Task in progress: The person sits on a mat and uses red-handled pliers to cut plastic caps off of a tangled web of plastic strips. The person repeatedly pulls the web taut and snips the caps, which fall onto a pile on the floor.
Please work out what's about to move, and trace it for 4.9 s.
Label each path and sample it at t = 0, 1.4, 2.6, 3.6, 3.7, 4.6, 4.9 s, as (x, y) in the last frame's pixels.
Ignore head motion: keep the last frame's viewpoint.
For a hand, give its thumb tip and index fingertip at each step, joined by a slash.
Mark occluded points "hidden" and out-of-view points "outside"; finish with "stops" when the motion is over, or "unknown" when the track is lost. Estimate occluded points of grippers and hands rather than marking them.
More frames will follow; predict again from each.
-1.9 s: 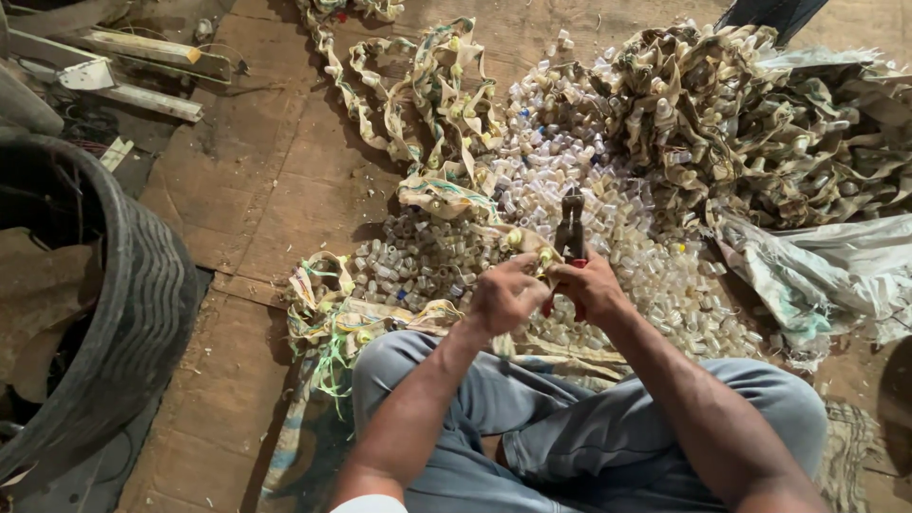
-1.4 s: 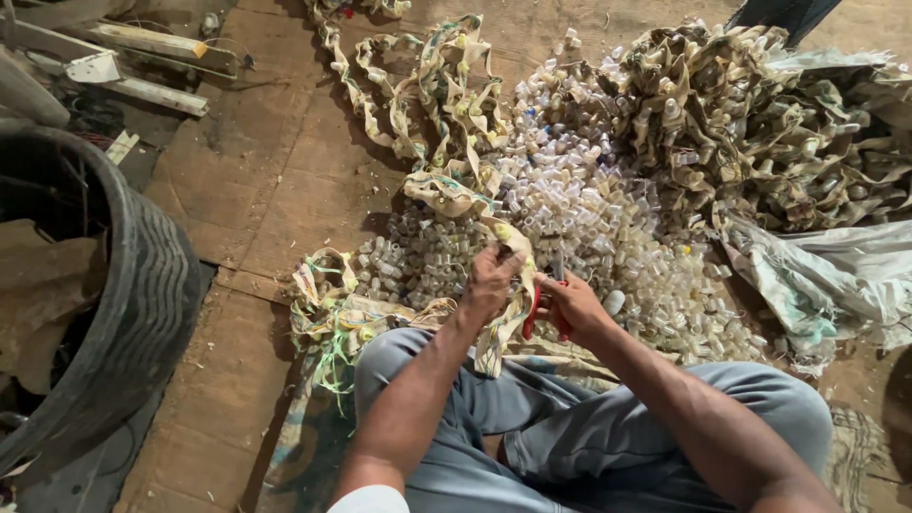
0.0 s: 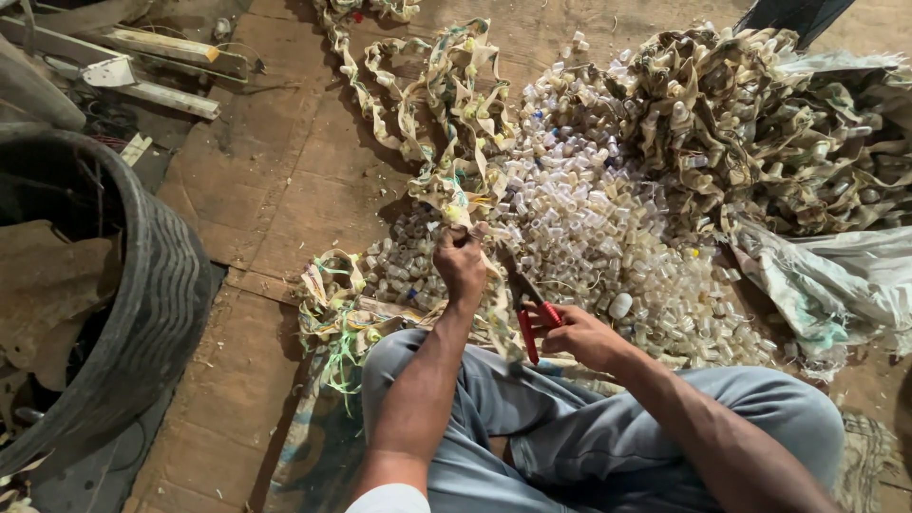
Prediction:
red-handled pliers: (524, 298) (535, 287) (576, 233) (582, 243) (584, 242) (546, 266) (572, 245)
long tangled beige plastic strip: (459, 214) (450, 215) (518, 239) (515, 240) (515, 241) (473, 223) (474, 222)
left hand: (483, 224)/(474, 237) (468, 225)/(463, 237) (514, 274)/(519, 280) (536, 264)/(516, 251) (540, 263)/(518, 249) (493, 242)/(484, 219) (491, 240)/(479, 217)
right hand: (545, 338)/(524, 315) (532, 306)/(539, 318) (553, 268)/(565, 235) (561, 261)/(576, 248) (563, 259)/(576, 246) (553, 294)/(551, 260) (564, 296)/(557, 266)

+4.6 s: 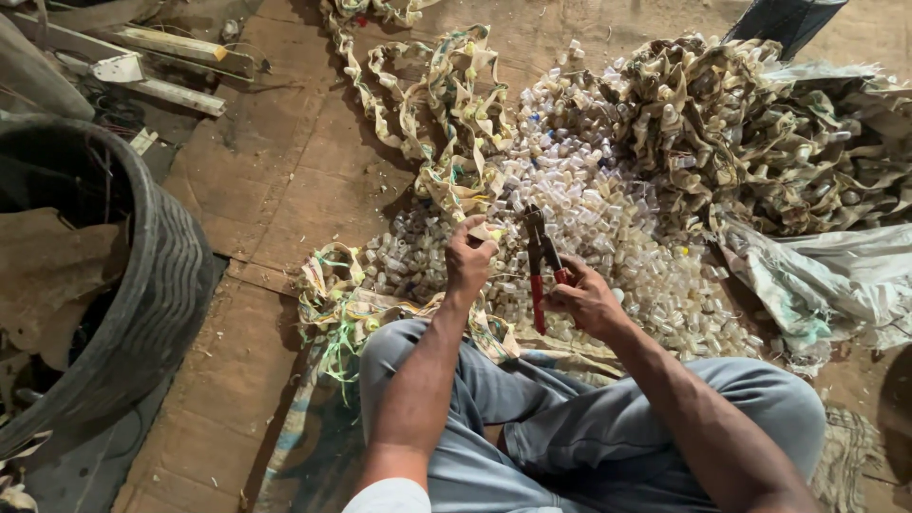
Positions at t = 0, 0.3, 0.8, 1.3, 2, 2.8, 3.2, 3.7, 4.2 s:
red-handled pliers: (543, 265) (569, 245) (535, 278) (533, 274) (545, 277) (585, 236) (577, 245) (579, 247) (549, 277)
long tangled beige plastic strip: (473, 222) (474, 221) (478, 220) (479, 221) (469, 221) (547, 231) (536, 241) (518, 244) (477, 226)
left hand: (492, 241)/(484, 219) (491, 239)/(479, 217) (494, 236)/(483, 215) (497, 242)/(490, 220) (475, 221)/(473, 221) (534, 274)/(544, 259) (534, 261)/(531, 254) (538, 268)/(531, 262) (498, 243)/(492, 240)
right hand: (550, 293)/(548, 260) (561, 294)/(554, 265) (550, 321)/(537, 290) (549, 320)/(532, 279) (541, 290)/(542, 300) (558, 268)/(569, 266) (558, 269)/(564, 263) (560, 266)/(568, 258) (547, 295)/(542, 285)

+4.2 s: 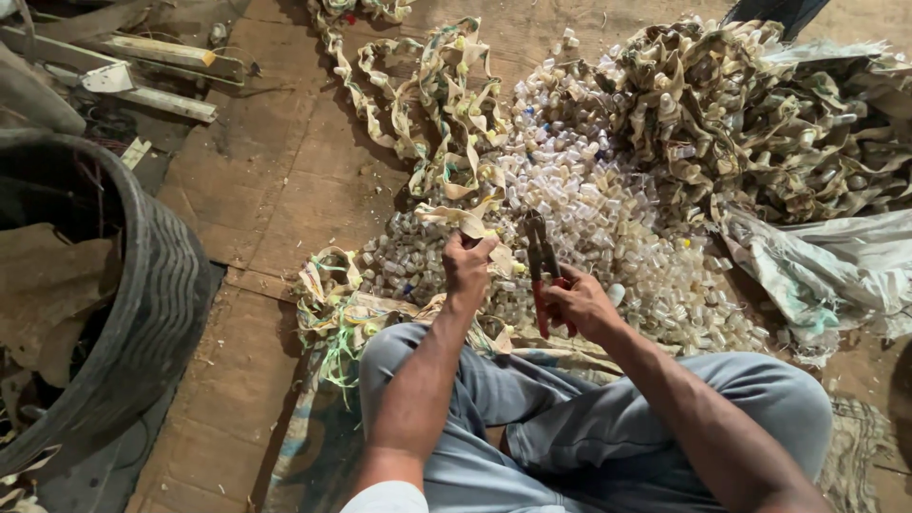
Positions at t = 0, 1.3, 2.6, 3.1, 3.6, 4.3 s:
red-handled pliers: (544, 271) (528, 274) (549, 266) (588, 233) (568, 240) (562, 250)
long tangled beige plastic strip: (470, 222) (475, 220) (468, 212) (540, 245) (534, 242) (519, 230)
left hand: (493, 239)/(486, 235) (499, 237)/(483, 236) (482, 227)/(484, 233) (542, 282)/(541, 281) (544, 267)/(548, 266) (531, 256)/(527, 253)
right hand: (543, 289)/(539, 279) (544, 310)/(538, 286) (546, 289)/(537, 286) (557, 257)/(580, 250) (554, 265)/(558, 250) (555, 263)/(559, 264)

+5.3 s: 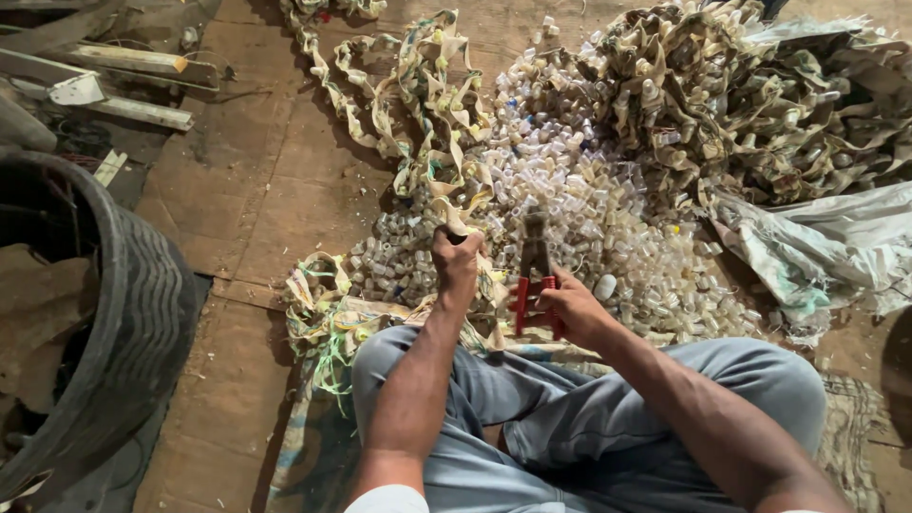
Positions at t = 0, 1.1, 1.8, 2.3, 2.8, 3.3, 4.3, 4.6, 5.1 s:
red-handled pliers: (536, 271) (517, 284) (538, 275) (555, 251) (562, 237) (546, 249) (583, 220) (566, 239) (554, 235)
long tangled beige plastic strip: (455, 219) (462, 220) (459, 213) (486, 219) (518, 239) (496, 234) (496, 235) (505, 240) (512, 241)
left hand: (478, 235)/(466, 230) (479, 241)/(469, 234) (458, 222)/(467, 219) (496, 248)/(506, 246) (524, 291)/(519, 282) (500, 249)/(502, 246) (497, 257)/(508, 239) (503, 263)/(516, 246) (514, 267)/(524, 255)
right hand: (540, 300)/(527, 265) (526, 303)/(516, 271) (526, 285)/(535, 299) (549, 268)/(544, 254) (542, 268)/(552, 253) (537, 269)/(544, 253) (554, 273)/(551, 238) (551, 252)/(548, 255) (532, 266)/(543, 258)

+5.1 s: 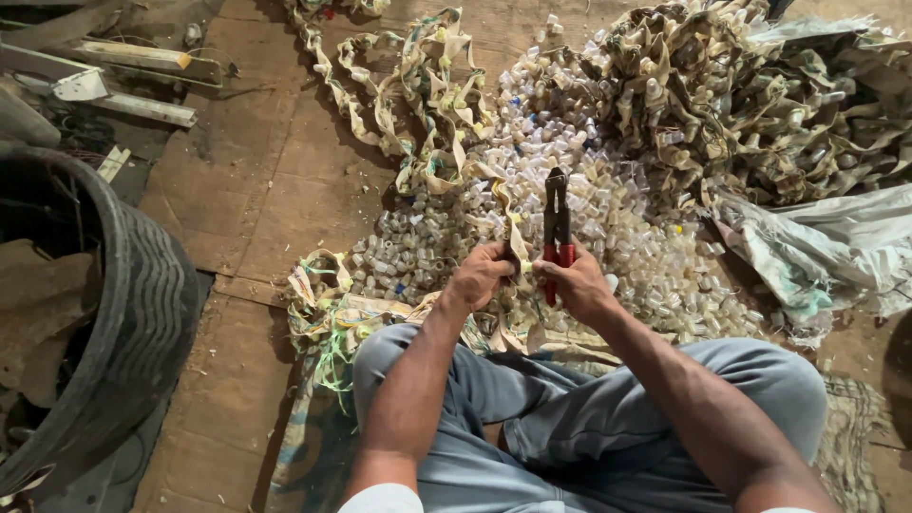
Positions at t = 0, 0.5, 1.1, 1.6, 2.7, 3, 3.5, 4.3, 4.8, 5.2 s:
red-handled pliers: (557, 232) (567, 226) (553, 251) (557, 241) (522, 268) (524, 273) (523, 280) (525, 280) (519, 272) (529, 277)
long tangled beige plastic strip: (514, 238) (512, 236) (474, 220) (467, 216) (470, 214) (474, 215) (488, 220) (486, 220) (476, 217) (489, 221)
left hand: (517, 264)/(527, 252) (527, 261)/(523, 260) (491, 239)/(489, 241) (484, 232)/(483, 232) (484, 232)/(478, 234) (484, 236)/(480, 241) (487, 242)/(484, 241) (484, 245)/(487, 238) (481, 237)/(477, 237) (491, 241)/(486, 231)
right hand: (535, 263)/(546, 255) (541, 263)/(553, 243) (553, 261)/(549, 260) (557, 265)/(552, 245) (538, 311)/(540, 304) (536, 310)/(538, 301) (537, 321)/(540, 312) (533, 315)/(538, 310) (528, 306)/(535, 301) (539, 305)/(540, 301)

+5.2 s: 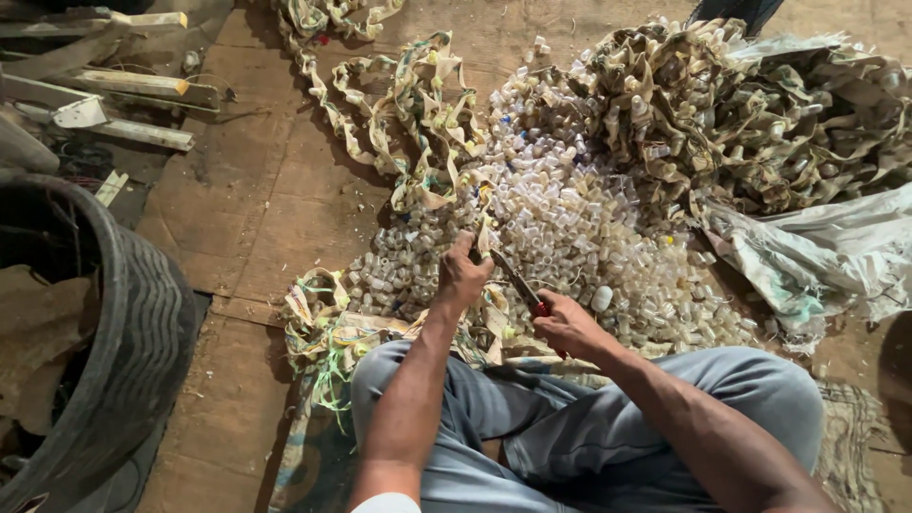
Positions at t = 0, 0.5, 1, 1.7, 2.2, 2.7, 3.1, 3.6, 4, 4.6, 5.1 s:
red-handled pliers: (524, 292) (526, 286) (520, 287) (515, 294) (516, 300) (515, 300) (514, 294) (537, 282) (531, 281) (563, 253) (538, 248)
long tangled beige plastic strip: (483, 237) (476, 235) (466, 232) (458, 232) (464, 236) (473, 240) (473, 239) (461, 232) (460, 231) (513, 255) (505, 254)
left hand: (485, 257)/(481, 246) (479, 256)/(478, 250) (482, 248)/(478, 242) (469, 250)/(464, 245) (473, 253)/(476, 243) (477, 257)/(480, 250) (475, 259)/(480, 251) (460, 244)/(463, 236) (455, 234)/(459, 245) (511, 264)/(521, 268) (513, 268)/(503, 255)
right hand: (535, 321)/(535, 316) (532, 314)/(543, 301) (513, 309)/(526, 320) (523, 317)/(526, 325) (516, 320)/(521, 322) (520, 322)/(522, 324) (517, 322)/(524, 322) (527, 291)/(544, 317) (530, 301)/(529, 309) (543, 269)/(551, 259) (520, 282)/(530, 261)

